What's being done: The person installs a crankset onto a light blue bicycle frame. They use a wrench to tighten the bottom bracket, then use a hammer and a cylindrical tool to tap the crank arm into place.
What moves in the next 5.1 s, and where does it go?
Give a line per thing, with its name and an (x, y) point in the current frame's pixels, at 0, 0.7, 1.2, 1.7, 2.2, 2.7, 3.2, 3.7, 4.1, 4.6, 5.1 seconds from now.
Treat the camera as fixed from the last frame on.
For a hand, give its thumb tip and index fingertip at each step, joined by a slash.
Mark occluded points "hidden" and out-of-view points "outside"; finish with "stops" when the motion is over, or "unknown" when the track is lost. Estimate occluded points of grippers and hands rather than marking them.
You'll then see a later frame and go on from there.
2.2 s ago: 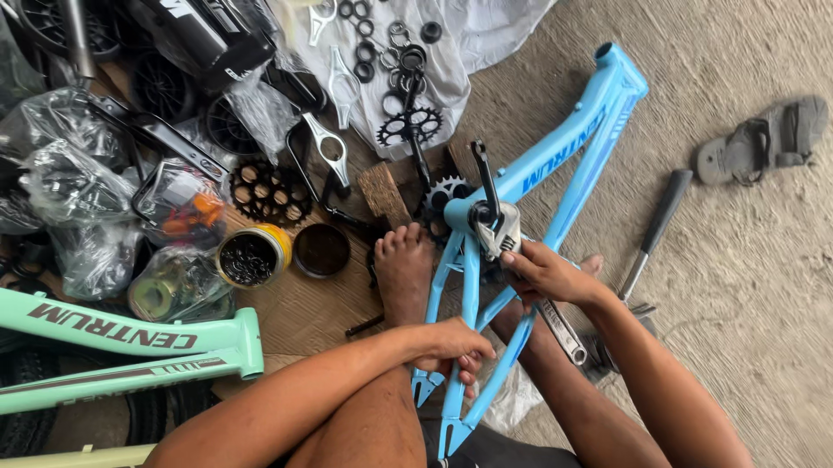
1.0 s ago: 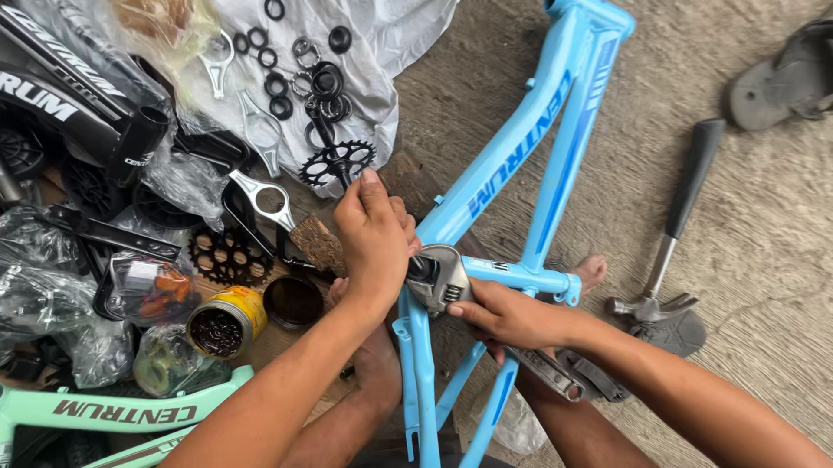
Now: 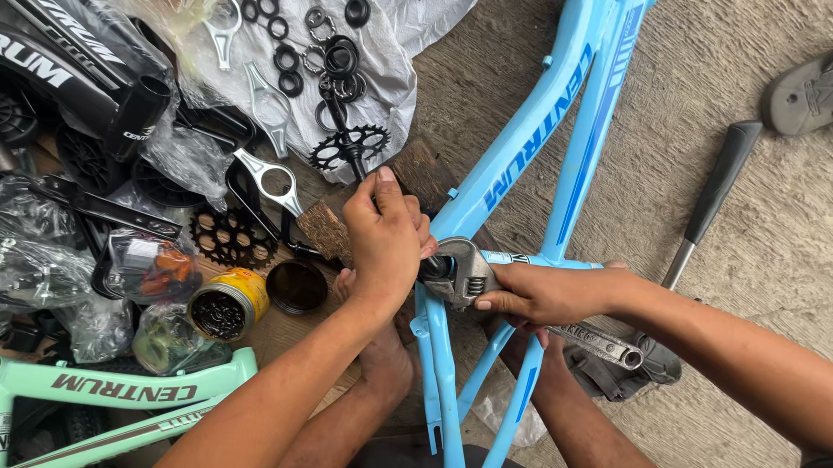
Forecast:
light blue bicycle frame: (527, 261) (539, 275) (533, 278) (529, 307) (530, 322) (531, 324) (534, 329) (530, 313) stops
silver adjustable wrench: (534, 315) (533, 310) (526, 333) (520, 354) (532, 364) (517, 382) (502, 392) (464, 402) (410, 395) (557, 403) (543, 371)
black crank arm with chainring: (424, 263) (425, 247) (425, 243) (430, 264) (448, 277) (447, 278) (447, 280) (442, 276) (439, 277) (442, 284) (431, 286)
left hand: (391, 168)/(403, 203) (424, 269)/(407, 231) (418, 269)/(392, 220) (423, 295)/(400, 247) (437, 302)/(414, 254) (436, 305)/(412, 256) (434, 309)/(413, 257) (433, 304)/(409, 255) (435, 304)/(408, 259) (439, 304)/(409, 267) (428, 308)/(401, 272)
right hand: (479, 305)/(498, 310) (485, 290)/(485, 288) (466, 296)/(472, 298) (477, 321)/(482, 336) (552, 390)/(544, 408) (533, 406)/(533, 434) (514, 421)/(509, 445) (460, 432)/(450, 448) (395, 425)/(374, 435) (578, 435)/(562, 427) (561, 389)/(561, 419)

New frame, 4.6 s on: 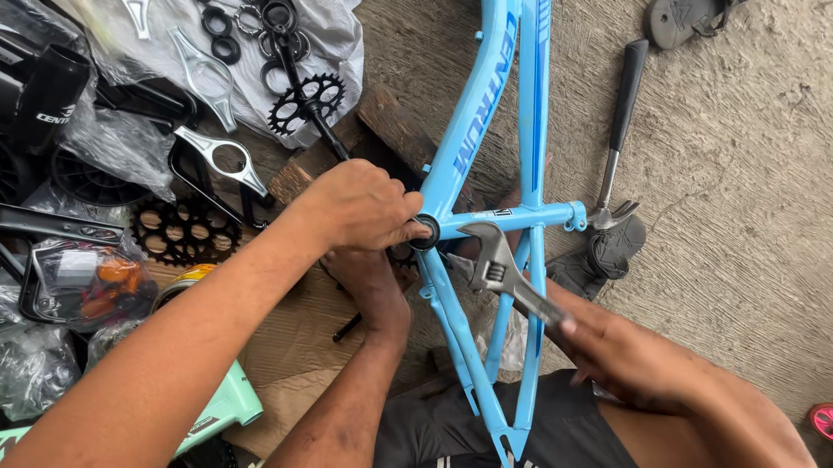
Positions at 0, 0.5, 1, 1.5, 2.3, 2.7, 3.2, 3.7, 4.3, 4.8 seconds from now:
light blue bicycle frame: (508, 220) (506, 221) (505, 220) (506, 217) (494, 206) stops
silver adjustable wrench: (541, 307) (524, 281) (512, 289) (462, 334) (606, 283) (575, 207) (567, 211) (563, 208) stops
black crank arm with chainring: (418, 227) (412, 229) (412, 227) (416, 223) hidden hidden (353, 154) (406, 207) (363, 154) (365, 155)
left hand: (426, 235)/(387, 211) (416, 242)/(382, 215) (415, 240)/(381, 209) (422, 234)/(390, 204) (420, 225)/(404, 192) (415, 207)/(402, 190) (401, 218)/(392, 198) (402, 224)/(392, 196) (418, 228)/(419, 203) (413, 210)/(418, 199)
right hand: (565, 325)/(549, 326) (543, 289)/(549, 317) (522, 296)/(527, 317) (468, 345)/(460, 374) (617, 318)/(605, 336) (572, 233)/(595, 235) (559, 237)/(584, 230) (555, 244)/(578, 231) (552, 245)/(570, 228) (553, 246)/(567, 227)

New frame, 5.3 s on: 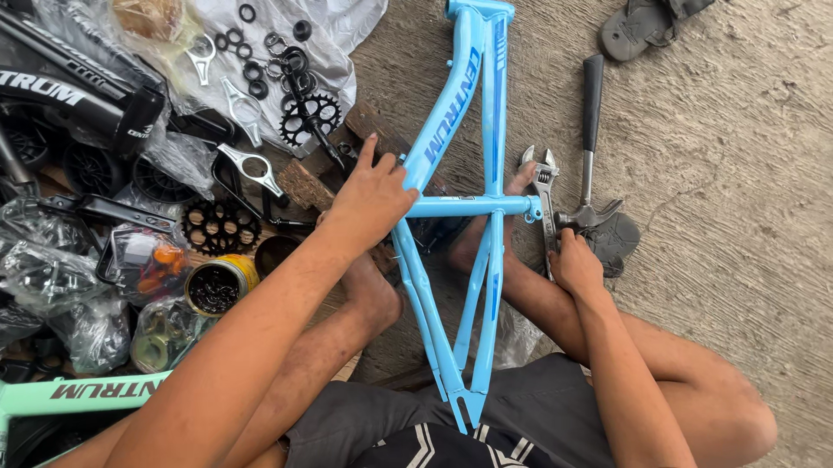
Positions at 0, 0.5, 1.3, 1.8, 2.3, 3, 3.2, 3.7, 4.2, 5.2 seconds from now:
black crank arm with chainring: (351, 153) (351, 153) (372, 170) stops
left hand: (401, 205)/(401, 193) (393, 209)/(396, 192) (321, 191)/(341, 167) (410, 217)/(389, 187) (401, 211)/(390, 188) (404, 217)/(388, 186) (390, 207)/(385, 176) (416, 231)/(381, 187) (411, 218)/(401, 199) (297, 154)/(279, 149)
right hand: (545, 248)/(558, 229) (545, 249)/(558, 230) (545, 220)/(557, 203) (426, 222)/(410, 183) (438, 227)/(428, 195) (440, 222)/(430, 210) (434, 231)/(419, 197) (434, 234)/(430, 180) (431, 230)/(419, 185) (418, 221)/(412, 188)

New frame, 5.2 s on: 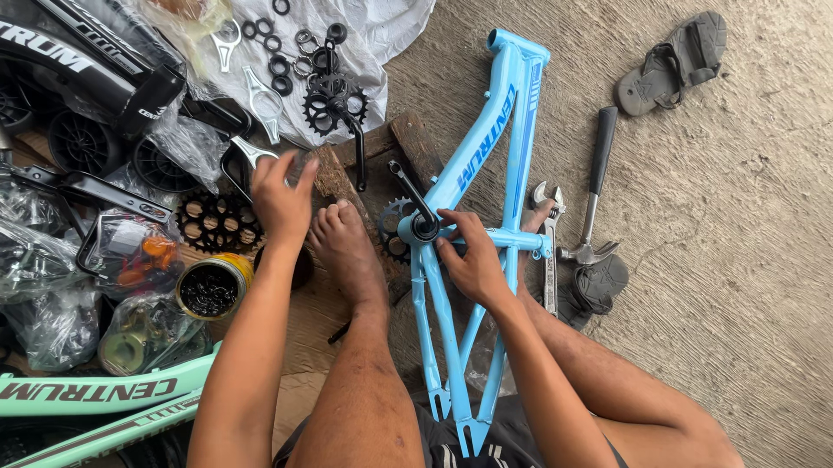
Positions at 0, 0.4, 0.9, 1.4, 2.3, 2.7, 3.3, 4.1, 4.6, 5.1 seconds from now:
black crank arm with chainring: (411, 194) (410, 192) (412, 194) (411, 195) (413, 195) (411, 194) (410, 196) (394, 206) (391, 206) (405, 207)
left hand: (321, 159)/(301, 150) (306, 193)/(301, 192) (385, 225)/(383, 215) (428, 263)/(418, 241) (415, 263)/(424, 235) (420, 258)/(429, 233) (412, 261)/(418, 231) (387, 245)/(384, 228) (375, 245)/(375, 232) (405, 253)/(412, 226)
right hand: (439, 243)/(437, 210) (430, 239)/(435, 212) (430, 240)/(437, 220) (441, 240)/(439, 225) (443, 231)/(437, 223) (450, 233)/(435, 223) (450, 235)/(435, 225) (429, 269)/(414, 243) (430, 281)/(413, 246) (447, 255)/(443, 230)

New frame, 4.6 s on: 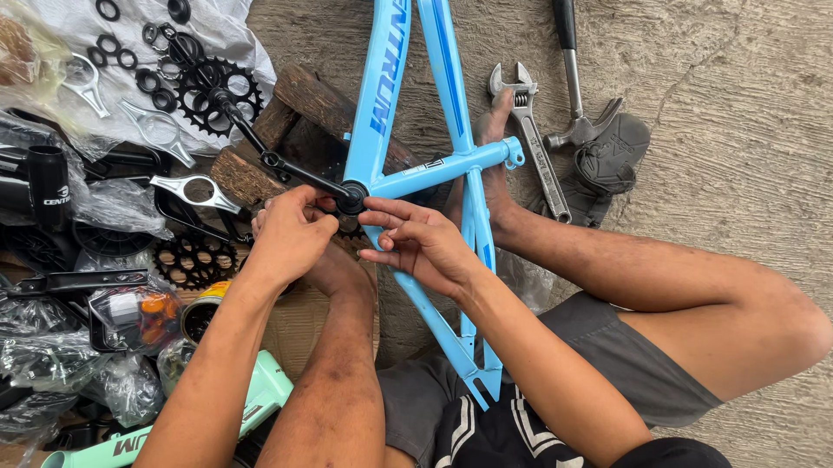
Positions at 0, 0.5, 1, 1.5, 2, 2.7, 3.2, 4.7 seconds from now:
light blue bicycle frame: (436, 172) (441, 170) (439, 170) (439, 170) (441, 169) (431, 164) (431, 164) (392, 60)
claw hammer with black grip: (569, 52) (569, 52) (569, 52) (569, 52) (569, 52) (572, 40) (598, 59) (574, 130)
left hand: (328, 219)/(327, 203) (357, 217)/(352, 185) (358, 212)/(348, 191) (360, 208)/(352, 183) (355, 216)/(346, 196) (271, 221)/(242, 189) (218, 321)/(189, 307) (350, 172)/(313, 168)
right hand: (393, 236)/(367, 203) (403, 199)/(387, 174) (370, 207)/(362, 186) (371, 203)/(363, 182) (379, 209)/(374, 186) (566, 127)/(560, 98) (590, 118)/(583, 109) (475, 75)/(471, 32)

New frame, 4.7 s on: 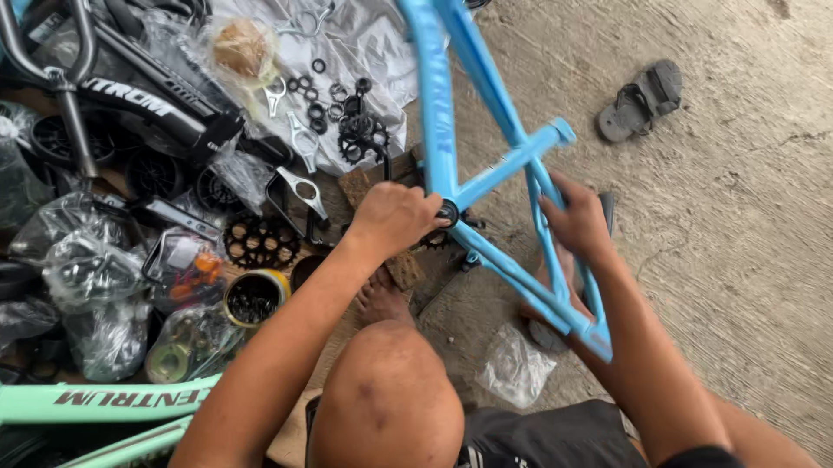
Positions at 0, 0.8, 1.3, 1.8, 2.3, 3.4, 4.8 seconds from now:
light blue bicycle frame: (501, 170) (439, 167) (439, 160) (446, 158) (438, 166) stops
black crank arm with chainring: (436, 209) (410, 213) (404, 208) (399, 221) (388, 235) (389, 247) (389, 245)
claw hammer with black grip: (607, 214) (607, 214) (607, 214) (607, 214) (607, 214) (607, 214) (605, 244)
black-handled screwdriver: (456, 270) (456, 270) (460, 272) (501, 261) (506, 232) (489, 245) (471, 282)
left hand: (448, 223)/(422, 211) (407, 217)/(390, 219) (385, 228)/(385, 202) (435, 184)/(447, 165) (416, 204)/(419, 195) (412, 195)/(417, 189) (503, 280)/(480, 281)
right hand: (541, 202)/(544, 178) (486, 164)/(486, 135) (463, 266)/(455, 250) (529, 298)/(522, 257) (535, 270)/(530, 225) (512, 278)/(511, 239) (596, 284)/(579, 259)

